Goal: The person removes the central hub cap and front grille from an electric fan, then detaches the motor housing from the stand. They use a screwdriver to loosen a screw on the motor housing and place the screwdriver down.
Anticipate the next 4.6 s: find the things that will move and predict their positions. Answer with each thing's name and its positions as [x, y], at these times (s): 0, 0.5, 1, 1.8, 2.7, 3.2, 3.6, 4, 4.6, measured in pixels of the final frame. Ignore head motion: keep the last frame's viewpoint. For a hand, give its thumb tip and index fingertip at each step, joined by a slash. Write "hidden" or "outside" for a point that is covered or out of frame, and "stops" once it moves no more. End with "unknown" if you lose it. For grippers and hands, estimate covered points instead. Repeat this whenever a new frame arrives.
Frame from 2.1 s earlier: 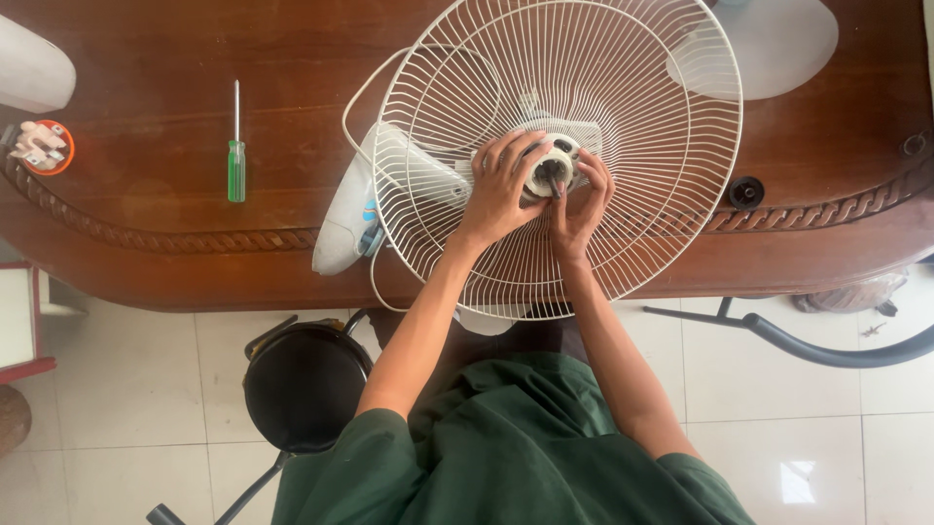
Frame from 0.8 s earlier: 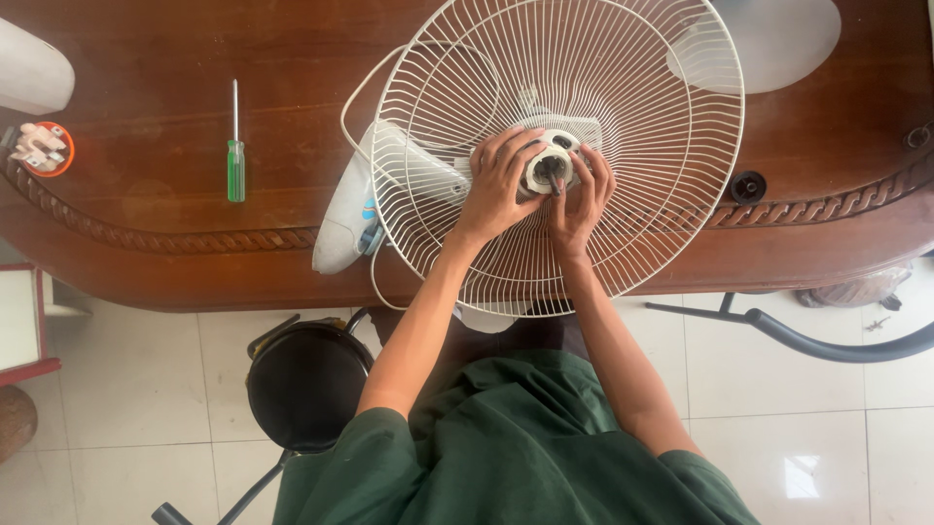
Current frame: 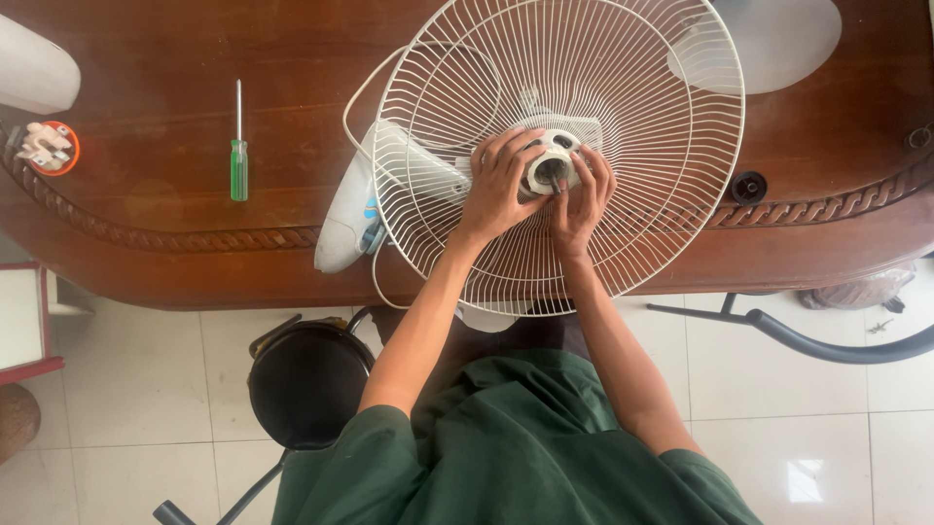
white plastic ring nut: [550, 172] [555, 174] [555, 176] [560, 178] [567, 185] [565, 176] [561, 181] [574, 180] [586, 205]
left hand: [559, 199]/[544, 147] [562, 205]/[547, 150] [557, 211]/[549, 154] [565, 205]/[549, 154] [558, 196]/[548, 171] [549, 182]/[540, 176] [540, 186]/[530, 165] [531, 189]/[541, 157] [565, 210]/[545, 185]
right hand: [561, 178]/[572, 155] [565, 181]/[575, 157] [538, 202]/[577, 158] [543, 200]/[584, 159] [599, 199]/[602, 177] [607, 189]/[617, 166] [594, 187]/[647, 138] [607, 191]/[614, 165] [633, 207]/[623, 195]

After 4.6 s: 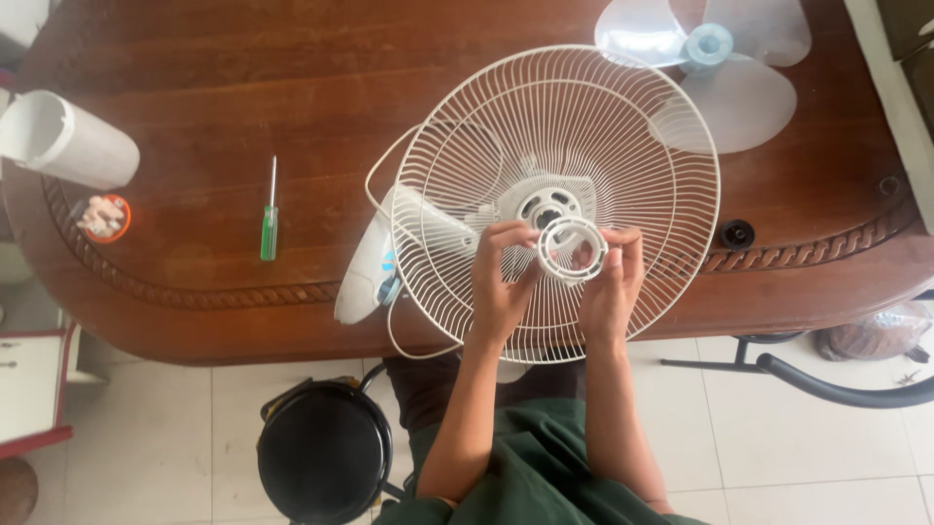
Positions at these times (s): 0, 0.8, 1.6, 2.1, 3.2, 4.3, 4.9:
white plastic ring nut: [572, 249] [562, 251] [555, 244] [554, 236] [557, 235] [560, 235] [578, 244]
left hand: [553, 255]/[534, 233] [550, 260]/[525, 250] [545, 256]/[528, 237] [543, 254]/[497, 209] [543, 252]/[521, 231] [545, 253]/[524, 231] [565, 257]/[546, 235]
right hand: [615, 250]/[606, 240] [606, 253]/[600, 239] [596, 252]/[575, 247] [583, 249]/[613, 226] [587, 241]/[605, 226] [589, 243]/[615, 223] [608, 252]/[620, 242]

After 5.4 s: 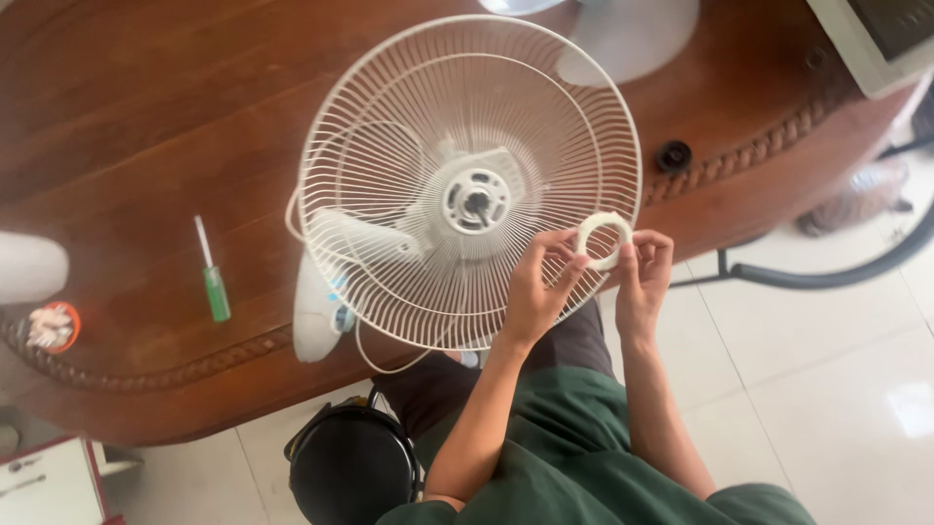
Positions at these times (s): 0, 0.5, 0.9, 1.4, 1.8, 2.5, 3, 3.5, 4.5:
white plastic ring nut: [604, 241] [658, 231] [649, 216] [637, 196] [632, 195] [620, 183] stops
left hand: [589, 261]/[574, 230] [662, 288]/[633, 226] [666, 275]/[645, 224] [660, 249]/[634, 211] [656, 244]/[630, 209] [660, 258]/[632, 214] [637, 282]/[629, 277] [476, 240]/[469, 229] [449, 222]/[418, 192]
right hand: [628, 246]/[637, 237] [678, 239]/[681, 238] [663, 230]/[671, 227] [640, 215]/[661, 200] [632, 219]/[656, 198] [629, 218]/[665, 194] [649, 211]/[666, 198] [511, 211]/[518, 190] [451, 217]/[441, 189]

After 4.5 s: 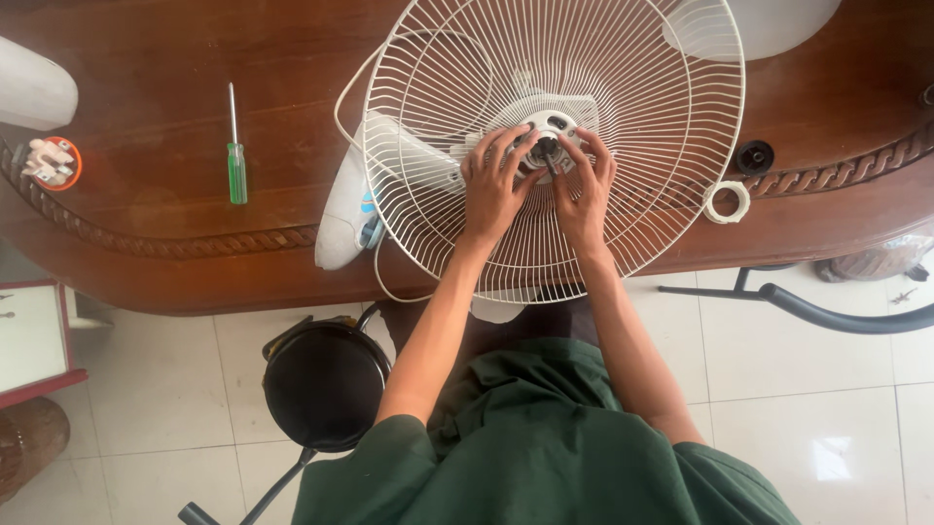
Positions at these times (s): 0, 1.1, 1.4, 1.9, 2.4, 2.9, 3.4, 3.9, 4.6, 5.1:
white wire fan grille: [549, 144] [546, 142] [543, 139] [543, 146] [543, 146] [544, 147] [543, 148] [541, 150] [542, 129] [535, 104]
white fan body with motor: [420, 163] [420, 163] [420, 163] [420, 163] [420, 163] [420, 163] [420, 163] [414, 153] [413, 148] [406, 138]
left hand: [549, 178]/[534, 134] [537, 170]/[528, 128] [539, 170]/[529, 128] [496, 222]/[471, 199] [415, 231]/[370, 225] [409, 225]/[414, 209] [407, 224]/[414, 209] [405, 228]/[412, 212] [405, 214]/[411, 197] [398, 195]/[405, 178]
right hand: [553, 173]/[560, 140] [550, 156]/[555, 133] [552, 165]/[556, 140] [622, 198]/[633, 181] [689, 215]/[732, 205] [697, 218]/[699, 192] [693, 219]/[700, 195] [693, 219]/[699, 194] [697, 202]/[703, 175] [706, 175]/[711, 143]

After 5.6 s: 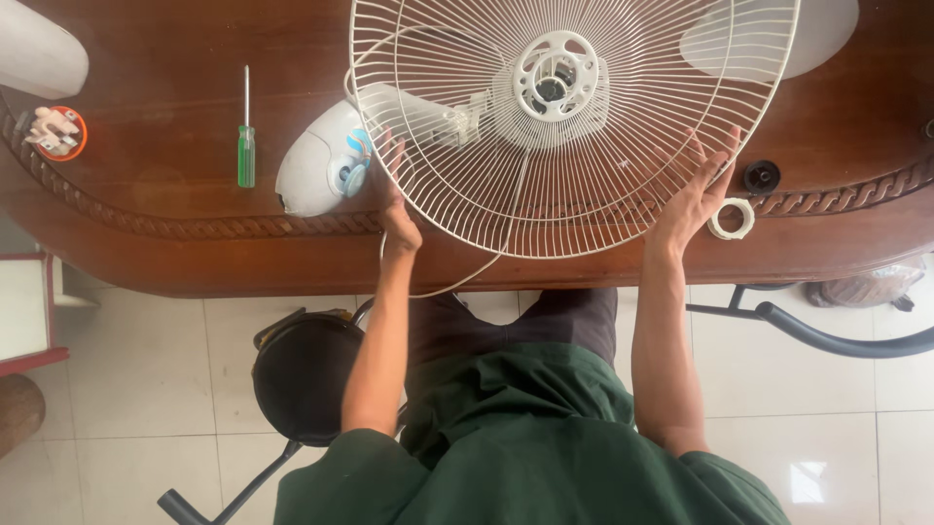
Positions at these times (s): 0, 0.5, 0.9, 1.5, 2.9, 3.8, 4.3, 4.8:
white wire fan grille: [556, 76] [557, 76] [552, 86] [547, 87] [540, 56] [716, 79] [713, 120] [701, 147]
white fan body with motor: [416, 118] [417, 117] [408, 111] [408, 109] [411, 110] [425, 113] [422, 110] [432, 103]
left hand: [392, 188]/[401, 140] [466, 168]/[424, 111] [450, 123]/[454, 99] [464, 122]/[462, 96] [484, 125]/[464, 91] [483, 122]/[463, 90] [487, 129]/[454, 85] [510, 142]/[493, 105]
right hand: [728, 158]/[738, 128] [731, 155]/[739, 126] [707, 171]/[712, 144] [705, 177]/[712, 152] [760, 130]/[770, 86] [835, 247]/[837, 220] [818, 274]/[815, 253] [802, 283]/[805, 272]

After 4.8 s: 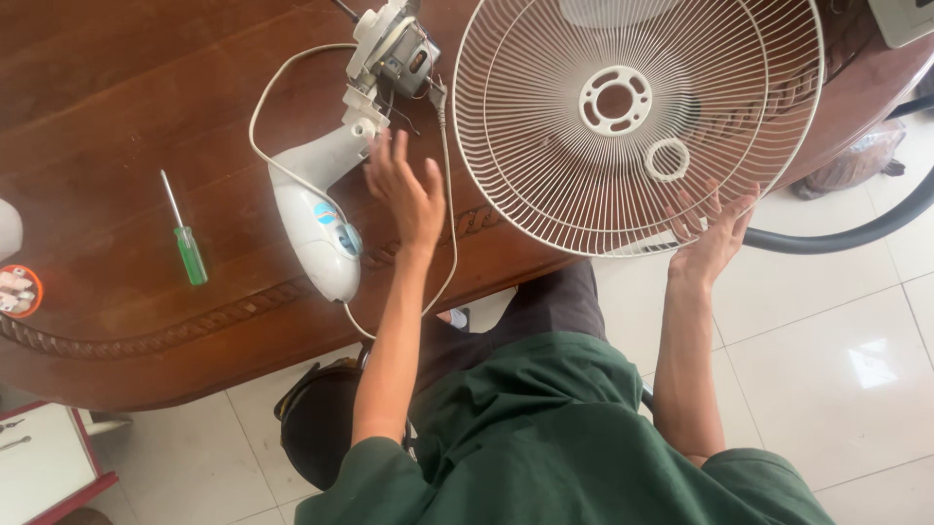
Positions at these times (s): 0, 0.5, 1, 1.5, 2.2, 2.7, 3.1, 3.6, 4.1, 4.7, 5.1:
white wire fan grille: [614, 101] [604, 134] [600, 161] [602, 176] [608, 150] [603, 113] [612, 80] [611, 36] outside outside outside
left hand: [430, 160]/[399, 131] [474, 190]/[445, 160] [461, 215]/[447, 185] [465, 230]/[452, 201] [471, 206]/[465, 179] [471, 178]/[463, 152] [498, 159]/[479, 127] [519, 128]/[492, 86] [541, 103]/[511, 65] [542, 103]/[518, 80] [547, 110]/[511, 71]
right hand: [753, 200]/[757, 186] [732, 238]/[742, 224] [730, 266]/[736, 254] [733, 278]/[743, 264] [740, 244]/[753, 231] [739, 197]/[757, 181] [758, 158]/[772, 140] [762, 103]/[772, 91] [780, 42]/[782, 31] [762, 7]/outside [752, 19]/[772, 18]

